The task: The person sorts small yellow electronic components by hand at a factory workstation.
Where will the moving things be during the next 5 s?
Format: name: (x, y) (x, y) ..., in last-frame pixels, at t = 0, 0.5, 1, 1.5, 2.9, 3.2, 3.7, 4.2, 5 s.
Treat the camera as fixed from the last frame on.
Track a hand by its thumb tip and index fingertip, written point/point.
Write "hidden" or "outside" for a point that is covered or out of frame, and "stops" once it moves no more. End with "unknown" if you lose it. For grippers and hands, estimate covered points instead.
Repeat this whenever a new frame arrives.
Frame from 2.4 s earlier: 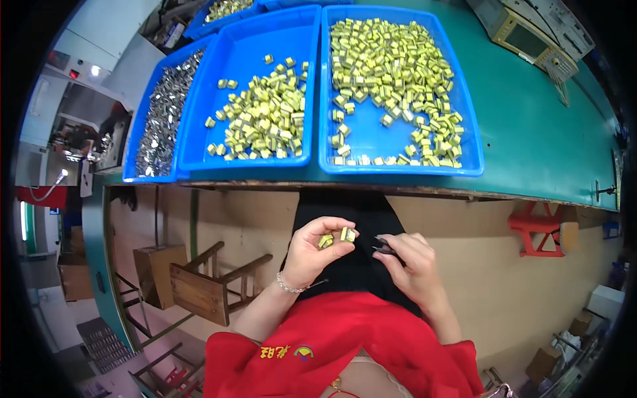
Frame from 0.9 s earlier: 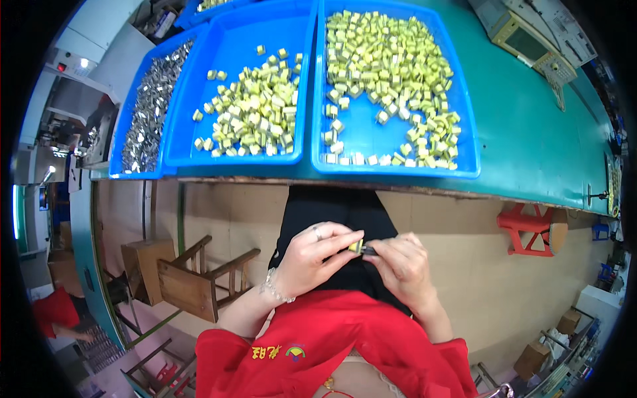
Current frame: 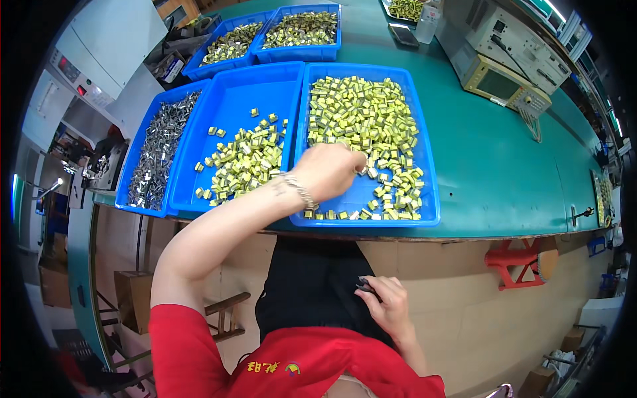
small black cutters: (364, 287) (370, 289) (360, 295) (363, 296) (348, 289) (345, 289) (362, 282) (371, 276) (345, 286)
left hand: (350, 177)/(355, 171) (322, 291)/(332, 271) (331, 296)/(339, 281) (334, 298)/(341, 282) (330, 292)/(332, 276) (332, 293)/(337, 279) (349, 164)/(355, 161) (354, 178)/(355, 168) (318, 287)/(325, 270)
right hand: (360, 291)/(363, 281) (357, 287)/(356, 283) (344, 294)/(342, 288) (347, 295)/(345, 289) (347, 296)/(350, 285) (346, 294)/(349, 282) (355, 288)/(359, 275) (364, 284)/(369, 270) (346, 293)/(346, 284)

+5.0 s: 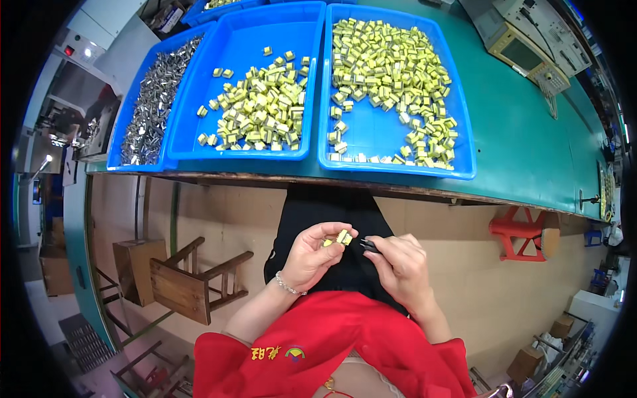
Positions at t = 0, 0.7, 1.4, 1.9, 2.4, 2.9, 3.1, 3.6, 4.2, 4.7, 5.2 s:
small black cutters: (369, 245) (366, 246) (365, 249) (381, 243) (391, 240) (387, 241) (379, 248) (368, 247) (365, 249) (366, 248) (376, 244)
small yellow component: (344, 237) (351, 241) (353, 248) hidden hidden hidden hidden hidden hidden hidden hidden
small yellow component: hidden hidden hidden hidden hidden (337, 220) (345, 233) (349, 243) (352, 244) (356, 247) hidden
left hand: (339, 247)/(347, 226) (352, 256)/(354, 234) (350, 258)/(358, 238) (262, 90)/(265, 70) (351, 108)/(350, 100) (325, 220)/(340, 206) (332, 232)/(346, 224) (336, 239)/(353, 233) (339, 241)/(353, 232) (345, 245)/(354, 234) (247, 105)/(248, 88)
right hand: (370, 252)/(372, 242) (367, 255)/(370, 243) (366, 256)/(368, 242) (376, 249)/(381, 236) (384, 247)/(389, 234) (380, 248)/(384, 232) (373, 252)/(376, 236) (368, 255)/(370, 242) (366, 257)/(368, 246) (367, 255)/(370, 241) (373, 251)/(376, 238)

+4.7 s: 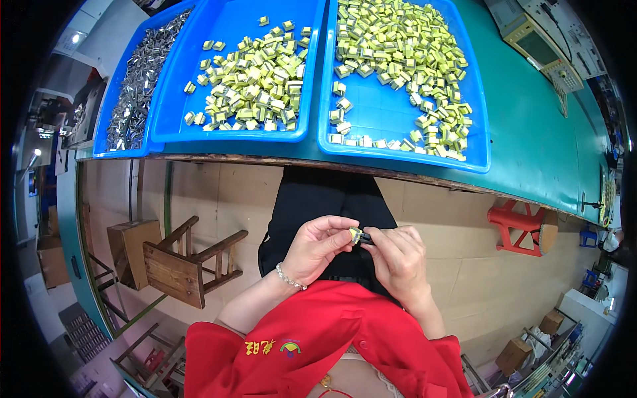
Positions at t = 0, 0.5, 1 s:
small black cutters: (366, 238) (377, 234) (383, 232)
left hand: (344, 234)/(353, 222) (235, 79)/(237, 59) (335, 100)/(335, 100)
right hand: (367, 245)/(370, 231) (373, 241)/(377, 227) (380, 238)/(385, 225)

